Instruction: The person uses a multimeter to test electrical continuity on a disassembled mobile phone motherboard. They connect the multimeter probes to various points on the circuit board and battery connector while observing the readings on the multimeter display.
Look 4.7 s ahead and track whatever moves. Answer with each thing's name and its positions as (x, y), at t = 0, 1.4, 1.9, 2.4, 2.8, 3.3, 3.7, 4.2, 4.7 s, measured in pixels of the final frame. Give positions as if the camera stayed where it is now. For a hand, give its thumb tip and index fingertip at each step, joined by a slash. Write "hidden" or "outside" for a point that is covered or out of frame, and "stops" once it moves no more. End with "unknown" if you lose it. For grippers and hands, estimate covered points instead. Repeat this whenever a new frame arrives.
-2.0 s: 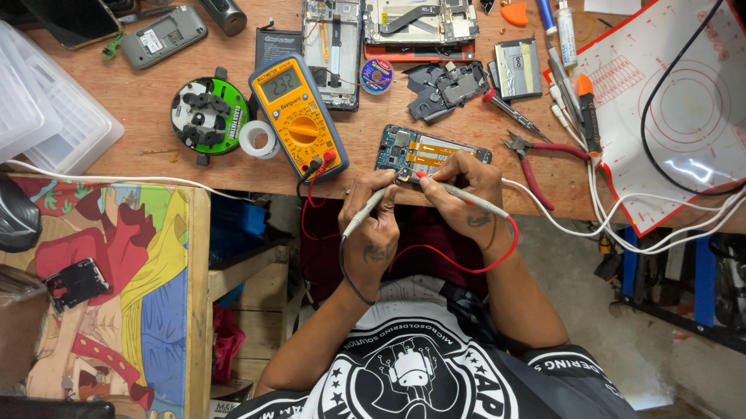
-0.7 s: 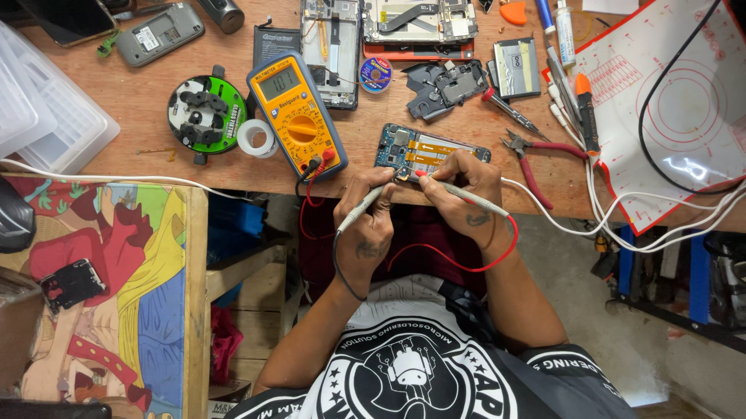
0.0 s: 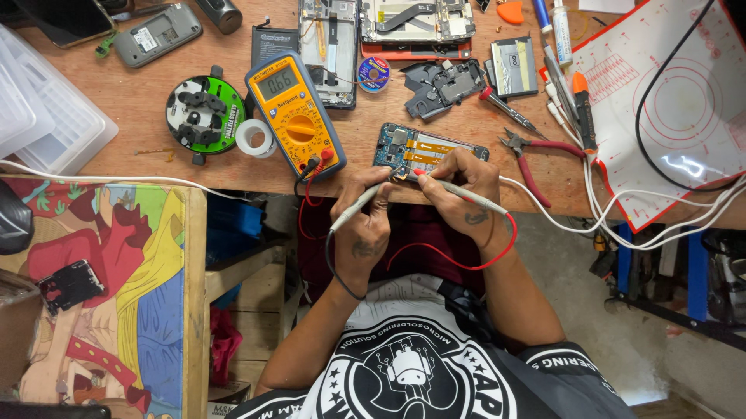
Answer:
multimeter probe with black lead: (356, 206) (339, 207) stops
multimeter probe with red lead: (462, 192) (550, 166) (535, 144) (532, 149) (536, 157) (526, 174) (523, 177) (529, 139) (498, 139)
white charging cable: (543, 208) (543, 208) (543, 208) (543, 208) (543, 208) (609, 217) (606, 219) (584, 231) (584, 231)
left hand: (391, 183)/(387, 173) (371, 186)/(372, 175) stops
right hand: (422, 174)/(438, 178) (513, 141)/(520, 136) (497, 115)/(496, 117) (504, 132)/(499, 126) (508, 139)/(505, 129) (491, 172)/(498, 159) (491, 175)/(496, 161) (499, 115)/(492, 111) (466, 131)/(471, 118)

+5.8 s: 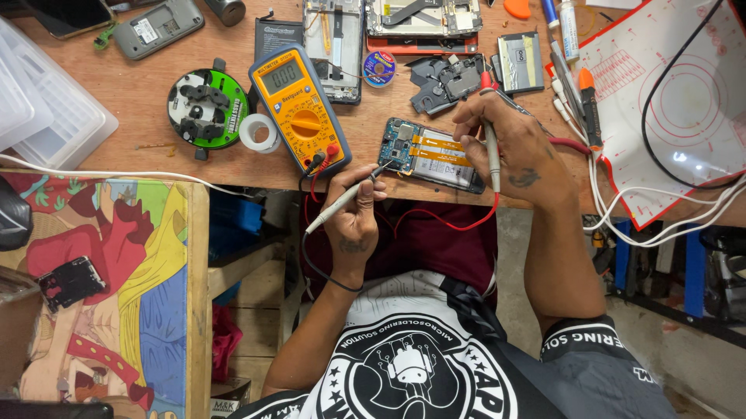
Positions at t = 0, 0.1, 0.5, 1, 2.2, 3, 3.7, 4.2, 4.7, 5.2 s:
multimeter probe with red lead: (491, 136) (491, 136) (469, 146) (522, 140) (478, 149) (434, 136) (456, 137) (460, 139) (461, 143) (459, 146)
white charging cable: (590, 226) (590, 226) (590, 226) (551, 214) (576, 214) stops
right hand: (467, 143)/(463, 120) (467, 144)/(465, 121) (446, 155)/(441, 135) (485, 144)/(498, 129) (448, 163)/(457, 141) (413, 160)/(417, 133) (420, 182)/(443, 122) (413, 183)/(446, 125) (421, 189)/(445, 133) (418, 193)/(447, 135)

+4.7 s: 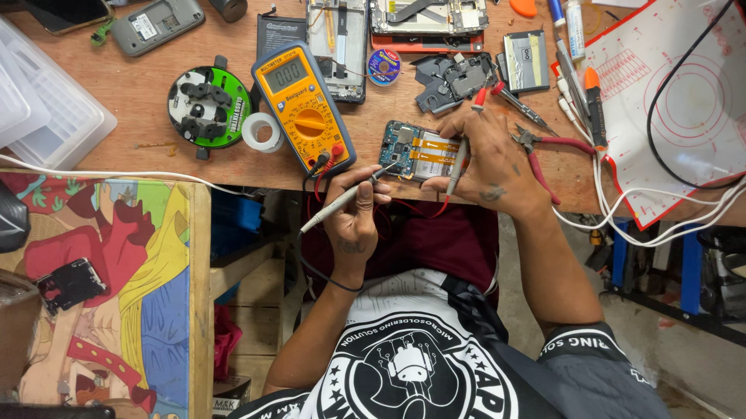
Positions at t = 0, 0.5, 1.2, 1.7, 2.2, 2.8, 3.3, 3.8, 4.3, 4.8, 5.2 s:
multimeter probe with red lead: (464, 145) (462, 148) (478, 145) (487, 129) (488, 129) (490, 132) (503, 124) (508, 126) (513, 127) (478, 140) (440, 136)
orange flex ribbon cable: (439, 145) (439, 145) (439, 145) (439, 145) (439, 145) (439, 145) (439, 145) (439, 145) (439, 145) (439, 145) (416, 145)
right hand: (423, 192)/(448, 135) (420, 196)/(450, 137) (439, 169)/(465, 136) (457, 146)/(475, 125) (458, 144)/(476, 127) (459, 143)/(477, 126) (475, 121)/(477, 123) (484, 123)/(479, 125) (492, 119)/(483, 125) (447, 149)/(458, 134) (421, 153)/(426, 139)

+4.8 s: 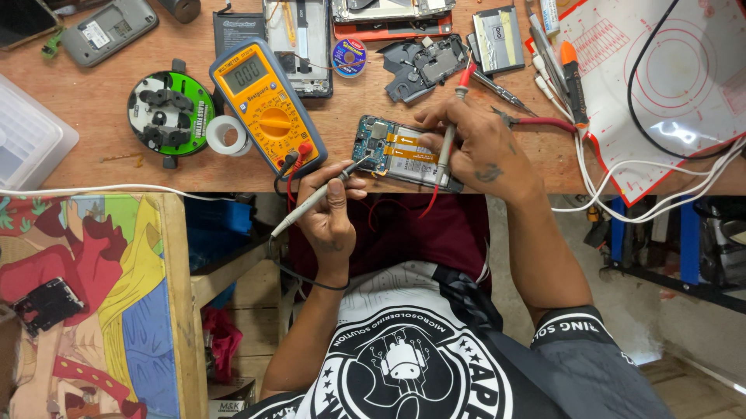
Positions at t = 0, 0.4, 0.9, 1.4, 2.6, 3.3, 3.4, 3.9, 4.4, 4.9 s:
multimeter probe with black lead: (307, 204) (306, 203) (307, 202) (307, 201) (307, 204) (359, 223) (379, 226) (409, 217) (404, 209) (367, 228)
multimeter probe with red lead: (451, 128) (411, 127) (402, 125) (393, 113) (465, 156) (478, 155) (478, 155) (476, 155) (529, 162) (433, 141)
orange flex ribbon cable: (410, 140) (387, 139) (386, 137) hidden (427, 162) (439, 157) (437, 156) (432, 147) (418, 139) (404, 134)
left hand: (336, 179)/(341, 166) (335, 180)/(339, 168) (335, 178)/(342, 167) (336, 179)/(342, 167) (336, 180)/(340, 168) (398, 205)/(397, 189) (416, 210)/(416, 190) (441, 202)/(441, 177) (429, 195)/(435, 172) (393, 212)/(404, 186)
right hand: (420, 139)/(430, 123) (394, 145)/(397, 131) (397, 147)/(390, 129) (383, 150)/(384, 121) (436, 171)/(439, 151) (452, 162)/(462, 157) (453, 161)/(462, 157) (455, 166)/(458, 154) (516, 152)/(485, 119) (412, 145)/(409, 118)

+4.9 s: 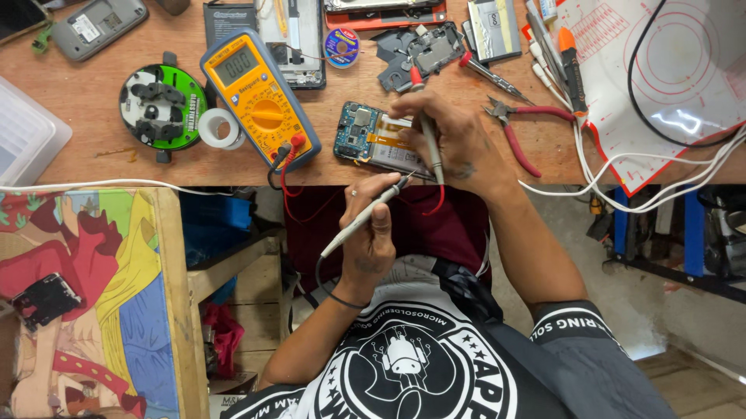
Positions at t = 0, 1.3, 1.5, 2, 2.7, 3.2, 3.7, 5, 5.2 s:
multimeter probe with black lead: (360, 219) (361, 214) (364, 207) (371, 202) stops
multimeter probe with red lead: (428, 130) (446, 143) (448, 146) (450, 142) (449, 144) (501, 182) (483, 198) stops
orange flex ribbon cable: (397, 123) (418, 128) (422, 134) (421, 134) (420, 133) (419, 126) stops
left hand: (385, 202)/(398, 176) (398, 195)/(394, 173) (401, 185)/(397, 165) (406, 180)/(403, 162) (404, 177)/(403, 161) (405, 178)/(405, 159) (404, 180)/(405, 161) stops
right hand: (407, 135)/(403, 107) (412, 140)/(420, 117) (418, 145)/(421, 120) (417, 143)/(424, 117) (416, 145)/(422, 119) (470, 165)/(461, 145) (446, 172)/(453, 170) stops

